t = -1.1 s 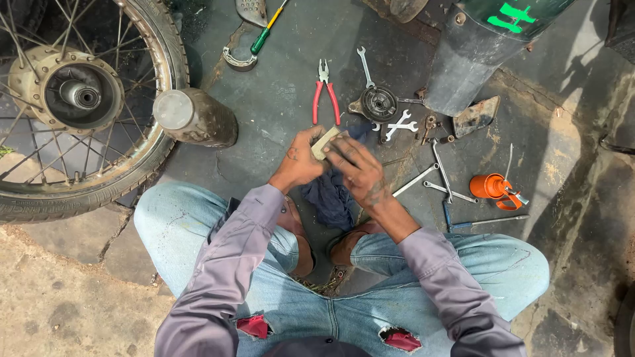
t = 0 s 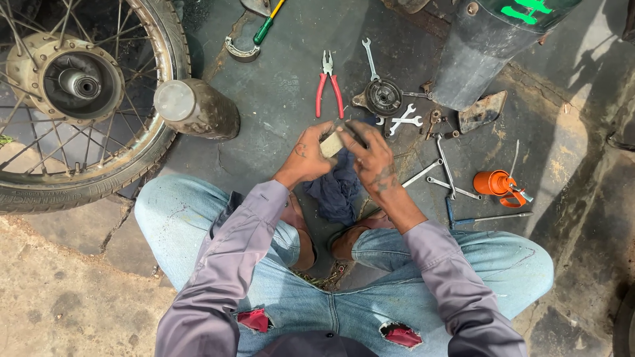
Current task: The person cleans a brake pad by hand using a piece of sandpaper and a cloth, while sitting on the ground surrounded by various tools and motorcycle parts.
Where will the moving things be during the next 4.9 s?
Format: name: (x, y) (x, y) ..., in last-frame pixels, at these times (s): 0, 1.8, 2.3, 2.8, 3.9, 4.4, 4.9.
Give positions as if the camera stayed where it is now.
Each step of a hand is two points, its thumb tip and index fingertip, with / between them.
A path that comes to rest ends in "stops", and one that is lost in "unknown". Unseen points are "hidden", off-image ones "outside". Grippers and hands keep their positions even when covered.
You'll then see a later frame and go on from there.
ring-shaped brake shoe pair with tan lining: (332, 144) hidden hidden (318, 121) (321, 132) stops
left hand: (335, 157)/(340, 137) (455, 262)/(459, 246) unknown

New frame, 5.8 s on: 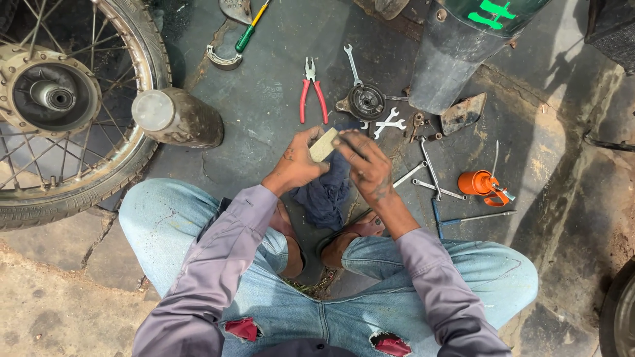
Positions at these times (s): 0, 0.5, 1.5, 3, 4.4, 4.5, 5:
left hand: (329, 165)/(326, 146) (326, 164)/(325, 147) (332, 162)/(326, 145) (330, 168)/(328, 145) (328, 147)/(327, 137) stops

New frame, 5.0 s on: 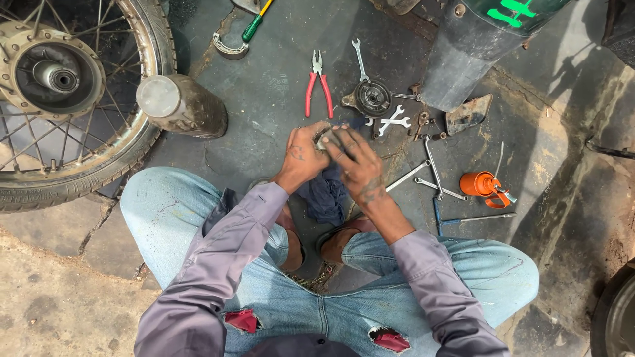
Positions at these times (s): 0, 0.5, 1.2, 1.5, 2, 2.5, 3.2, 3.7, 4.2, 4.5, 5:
ring-shaped brake shoe pair with tan lining: (325, 140) (331, 132) (343, 123) (341, 129) (334, 130) (321, 132) (324, 136) (323, 128) (320, 129) (325, 131) (330, 132)
small piece of sandpaper: (339, 135) (340, 141) hidden hidden hidden (323, 132) (328, 133) (336, 132) (342, 125) (350, 125) (361, 122)
left hand: (335, 143)/(335, 131) (338, 142)/(336, 128) (347, 131)/(342, 120) (346, 137)/(342, 120) (339, 137)/(334, 122) (328, 137)/(326, 126) (325, 142)/(331, 127) (326, 136)/(327, 123) (326, 136)/(326, 124) (330, 138)/(326, 129) (334, 139)/(330, 128)
right hand: (353, 155)/(332, 131) (358, 164)/(338, 138) (369, 144)/(349, 124) (366, 139)/(345, 121) (366, 138)/(347, 117) (348, 160)/(326, 135) (343, 159)/(323, 137) (352, 157)/(330, 130) (353, 154)/(332, 125) (354, 151)/(334, 123) (360, 143)/(345, 116)

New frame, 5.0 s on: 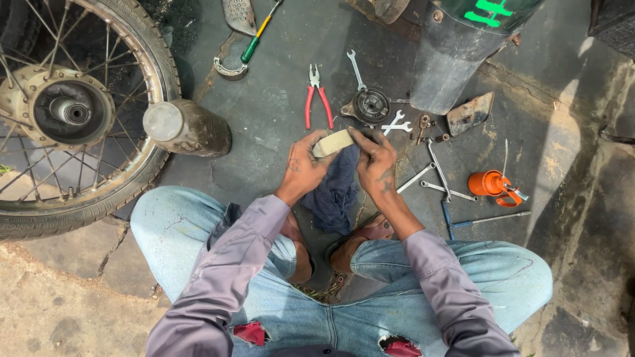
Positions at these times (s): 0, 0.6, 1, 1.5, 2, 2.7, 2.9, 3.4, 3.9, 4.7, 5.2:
ring-shaped brake shoe pair with tan lining: (333, 143) (330, 141) (321, 133) (318, 117) (302, 115) (272, 95) (284, 116) (307, 108) (304, 112) (321, 108) (318, 114)
small piece of sandpaper: (357, 134) (336, 138) (388, 140) (358, 187) stops
dark blue cloth: (332, 191) (332, 191) (332, 191) (332, 174) (322, 119) (300, 89) (295, 114) (344, 83) (329, 172) stops
left hand: (337, 149)/(333, 139) (332, 148)/(327, 136) (327, 140)/(318, 129) (319, 129)/(313, 108) (312, 128)/(315, 107) (311, 124)/(298, 110) (316, 133)/(312, 118) (311, 127)/(313, 96) (288, 107)/(299, 84) (268, 98)/(318, 83) (333, 121)/(330, 114)
right hand: (363, 152)/(347, 127) (360, 154)/(338, 134) (382, 151)/(380, 136) (318, 221)/(316, 194) (312, 125)/(325, 110) (305, 138)/(306, 123) (310, 135)/(312, 124) (332, 96)/(341, 87) (361, 50)/(356, 42) (364, 105)/(347, 107) (363, 153)/(362, 149)

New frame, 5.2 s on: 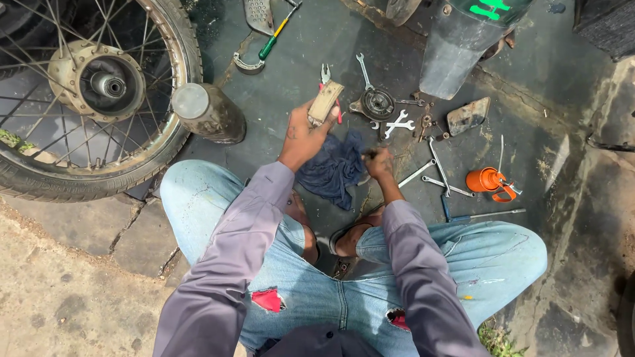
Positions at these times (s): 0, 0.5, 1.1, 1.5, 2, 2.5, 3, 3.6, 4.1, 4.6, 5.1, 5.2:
ring-shaped brake shoe pair with tan lining: (324, 103) (324, 113) (328, 118) (290, 72) (224, 60) (210, 74) (255, 84) (328, 114) (339, 123) (336, 127) (334, 121) (331, 116)
small piece of sandpaper: (363, 179) (363, 179) (363, 175) (319, 123) (292, 107) hidden hidden (354, 92) (367, 95) hidden hidden hidden
dark blue cloth: (331, 169) (331, 169) (331, 169) (331, 169) (331, 169) (331, 169) (331, 169) (331, 169) (331, 169) (334, 174) (337, 159) (348, 138)
left hand: (338, 110)/(335, 105) (338, 121)/(333, 110) (339, 126)/(334, 115) (302, 80)/(283, 67) (243, 61)/(233, 61) (228, 68)/(222, 69) (273, 83)/(264, 88) (341, 118)/(335, 116) (345, 131)/(342, 122) (341, 133)/(338, 127) (327, 133)/(328, 116) (325, 126)/(323, 109)
right hand: (361, 154)/(360, 150) (369, 187)/(361, 177) (362, 188)/(367, 174) (321, 144)/(324, 138) (319, 143)/(312, 130) (254, 137)/(252, 126) (275, 145)/(274, 137) (376, 118)/(378, 110) (370, 121)/(370, 111) (346, 158)/(354, 164) (351, 142)/(353, 150) (366, 122)/(367, 131)

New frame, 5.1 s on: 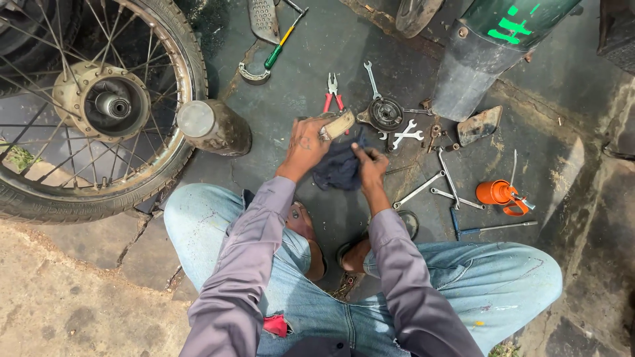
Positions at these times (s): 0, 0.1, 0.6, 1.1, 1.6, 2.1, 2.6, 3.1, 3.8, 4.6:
ring-shaped brake shoe pair with tan lining: (337, 126) (334, 120) (336, 138) (324, 131) (343, 131) (346, 137) (341, 134) (339, 132) (334, 141) (337, 144)
small piece of sandpaper: hidden hidden hidden hidden (389, 128) (377, 133) (386, 129) (427, 131) (345, 139) (350, 134)
dark blue cloth: (340, 164) (352, 144) (349, 134) (345, 106) (349, 168) stops
left hand: (329, 138)/(331, 120) (328, 131)/(326, 113) (329, 146)/(342, 127) (328, 134)/(332, 121) (334, 142)/(343, 126) (331, 150)/(348, 132) (328, 148)/(343, 131) (329, 142)/(337, 131) (337, 148)/(337, 142) (333, 153)/(332, 147)
right hand: (355, 146)/(357, 154) (371, 127)/(372, 136) (358, 110)/(363, 112) (341, 123)/(349, 124) (377, 127)/(380, 123) (358, 142)/(363, 118) (381, 121)/(382, 112) (438, 112)/(433, 118) (355, 152)/(342, 139) (357, 157)/(338, 134)

